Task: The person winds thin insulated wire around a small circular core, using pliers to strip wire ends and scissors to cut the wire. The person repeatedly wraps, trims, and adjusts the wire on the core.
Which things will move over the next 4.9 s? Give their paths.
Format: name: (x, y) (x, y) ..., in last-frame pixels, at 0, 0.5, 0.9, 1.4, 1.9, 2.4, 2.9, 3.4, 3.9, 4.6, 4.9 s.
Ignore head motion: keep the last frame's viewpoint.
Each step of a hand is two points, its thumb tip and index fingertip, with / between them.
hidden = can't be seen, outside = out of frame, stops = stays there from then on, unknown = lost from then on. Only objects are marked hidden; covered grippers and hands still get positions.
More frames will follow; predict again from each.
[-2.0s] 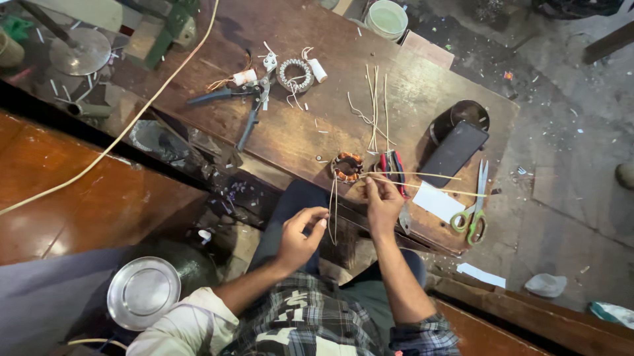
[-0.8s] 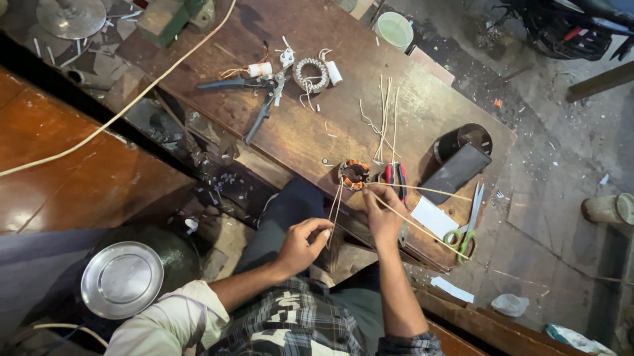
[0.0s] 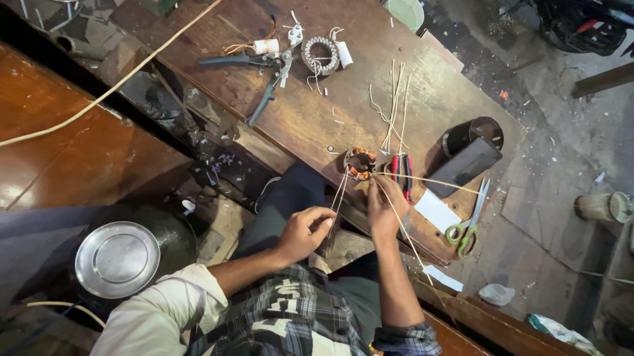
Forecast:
small circular stator core with copper coils: (360, 163) (358, 161) (356, 163) (357, 164) (354, 162) (354, 161) (353, 162) stops
pair of cream insulated lead wires: (414, 203) (423, 188) (437, 156) (415, 194) (410, 177) (358, 205) (320, 207) (319, 206) (319, 204) (305, 185) (306, 191)
left hand: (330, 220)/(333, 213) (329, 220)/(332, 213) (356, 192)/(355, 176) (350, 181)/(357, 173) (358, 183)/(359, 154) (358, 181)/(365, 156) (331, 170)/(341, 154) (315, 182)/(318, 168) (318, 165)/(321, 156) (322, 191)/(322, 179) (330, 192)/(356, 175)
right hand: (372, 181)/(377, 176) (372, 175)/(376, 170) (374, 172)/(373, 169) (372, 174)/(373, 170) (364, 175)/(371, 169) (360, 181)/(366, 168) (356, 180)/(364, 168) (356, 179)/(363, 168) (355, 179)/(362, 167) (352, 180)/(359, 169) (354, 183)/(359, 172)

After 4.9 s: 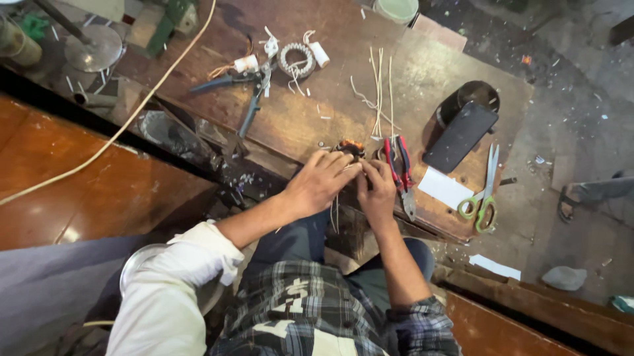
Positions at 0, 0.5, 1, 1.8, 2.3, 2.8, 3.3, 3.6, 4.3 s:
small circular stator core with copper coils: (349, 153) (351, 152) (353, 153) (355, 154) (358, 152) (363, 154) (365, 157) (370, 157) (362, 158)
pair of cream insulated lead wires: (312, 188) (318, 192) (318, 193) (327, 176) (335, 174) (335, 173) (341, 175) stops
left hand: (335, 185)/(355, 163) (347, 169)/(353, 162) (346, 171)/(353, 164) (347, 174)/(354, 166) (352, 171)/(358, 164) (353, 174)/(360, 167) (354, 180)/(364, 173) (362, 181)/(370, 174) (351, 187)/(349, 143)
right hand: (360, 172)/(362, 160) (357, 173)/(361, 162) (358, 174)/(363, 165) (354, 180)/(363, 164) (355, 178)/(367, 162) (357, 182)/(376, 168) (360, 183)/(375, 171) (362, 183)/(378, 171) (361, 181)/(380, 167)

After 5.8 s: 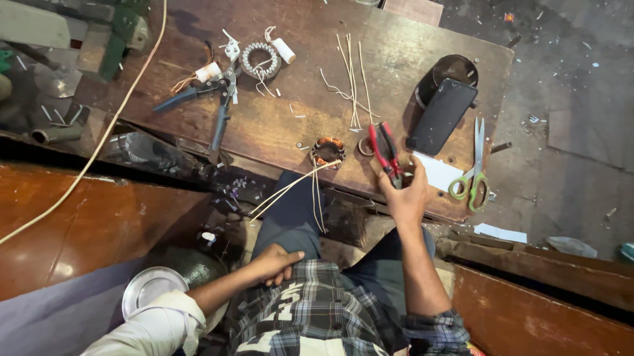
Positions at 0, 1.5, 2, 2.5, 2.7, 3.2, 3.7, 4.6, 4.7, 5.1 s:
short thin white thread: hidden (364, 225) (342, 228) (350, 187) (352, 180) (348, 178) (345, 177) (333, 175) (329, 181) (343, 175)
left hand: (301, 252)/(285, 275) (346, 245)/(337, 218) (335, 245)/(329, 247) (293, 159)/(296, 173) (298, 157)/(299, 170) (291, 153)/(295, 167) (309, 150)/(307, 155) (336, 156)/(337, 144) (333, 159)/(334, 150) (326, 179)/(333, 166)
right hand: (382, 172)/(413, 155) (368, 230)/(367, 233) (336, 257)/(340, 224) (353, 192)/(355, 189) (353, 180)/(356, 178) (350, 181)/(353, 179) (347, 179)/(350, 175) (331, 188)/(329, 182) (321, 196)/(322, 188) (341, 186)/(353, 171)

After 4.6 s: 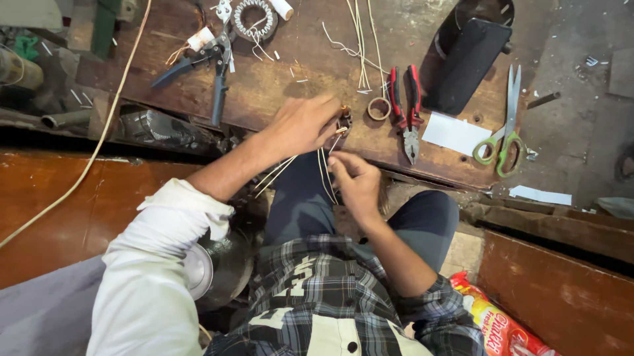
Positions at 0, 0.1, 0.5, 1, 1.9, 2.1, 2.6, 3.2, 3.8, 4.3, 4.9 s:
pair of cream insulated lead wires: (291, 159) (288, 164) (296, 161) (310, 162) hidden hidden hidden (299, 165) (299, 165) hidden hidden
short thin white thread: (333, 147) (328, 154) (342, 148) (337, 145) (346, 146) (347, 149) (343, 147) (343, 146) (337, 146) (334, 143) (332, 137)
left hand: (334, 127)/(333, 113) (331, 131)/(330, 120) (322, 153)/(328, 139) (329, 157)/(331, 143) (343, 153)/(343, 142) (340, 138)/(337, 132) (337, 139)/(340, 120) (334, 138)/(340, 128) (338, 124)/(333, 117) (332, 143)/(332, 139) (325, 135)/(326, 133)
right hand: (332, 161)/(331, 155) (323, 170)/(323, 163) (342, 159)/(354, 142) (339, 154)/(340, 148) (349, 155)/(350, 148) (355, 151)/(353, 148) (349, 151)/(351, 149) (347, 143)/(350, 143) (333, 156)/(341, 149) (329, 164)/(332, 158) (339, 145)/(333, 135)

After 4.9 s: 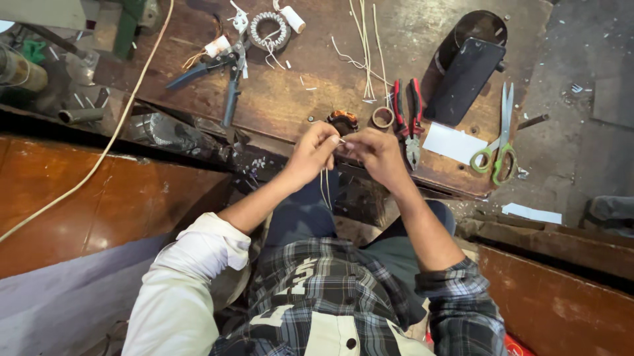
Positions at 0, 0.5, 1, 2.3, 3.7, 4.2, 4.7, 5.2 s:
pair of cream insulated lead wires: hidden (289, 166) (304, 154) (296, 142) (297, 143) (300, 140) (289, 149) (297, 134)
short thin white thread: (342, 140) (348, 140) (349, 138) (350, 148) (352, 149) (353, 137) (354, 141) (353, 144)
left hand: (335, 138)/(336, 136) (342, 148)/(339, 129) (333, 149)/(329, 144) (344, 160)/(341, 153) (343, 158)/(339, 152) (339, 159)/(343, 150) (352, 135)/(351, 138) (349, 146)/(348, 147)
right hand: (348, 148)/(343, 139) (351, 139)/(356, 134) (360, 137)/(365, 123) (357, 149)/(352, 134) (354, 159)/(357, 147) (359, 129)/(362, 125) (368, 126)/(366, 143) (364, 166)/(374, 162)

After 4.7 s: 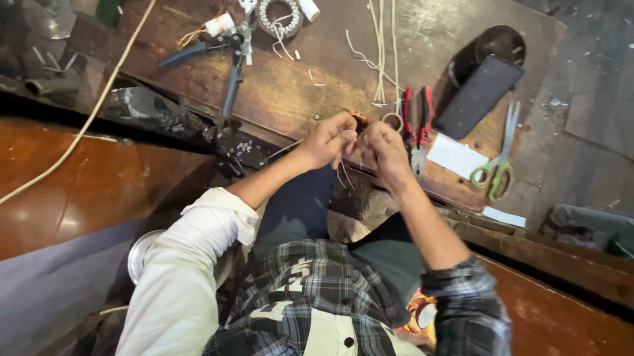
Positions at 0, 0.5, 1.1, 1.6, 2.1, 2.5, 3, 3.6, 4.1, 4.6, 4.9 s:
small circular stator core with copper coils: (355, 125) (359, 123) (363, 120) (361, 121) (361, 121) (364, 125) (359, 134) (358, 116) (364, 118) (367, 124) (369, 126)
pair of cream insulated lead wires: (292, 145) (304, 131) (304, 131) (304, 131) (304, 131) (304, 131) (304, 131) (311, 124) (312, 129) (323, 129) (326, 131)
green-handled scissors: (501, 160) (501, 160) (501, 160) (501, 160) (501, 160) (501, 160) (501, 160) (519, 147) (376, 202) (382, 151) (385, 154)
short thin white thread: (355, 140) (354, 144) (358, 151) (357, 150) (356, 147) (355, 155) (353, 165) (346, 132) (355, 130) (351, 138) (352, 139)
left hand: (352, 134)/(351, 136) (349, 145)/(348, 146) (351, 151)/(358, 152) (351, 149)/(358, 143) (350, 152)/(344, 155) (359, 127)/(358, 129) (346, 141)/(347, 143) (343, 144)/(340, 125) (351, 124)/(345, 122) (349, 142)/(350, 138) (352, 147)/(343, 151)
right hand: (372, 126)/(367, 143) (364, 168)/(375, 164) (347, 174)/(354, 173) (361, 167)/(359, 157) (376, 152)/(374, 145) (390, 131)/(383, 145) (356, 199)/(359, 190) (502, 159)/(508, 149) (377, 228)/(342, 200) (376, 184)/(335, 154) (361, 184)/(345, 156)

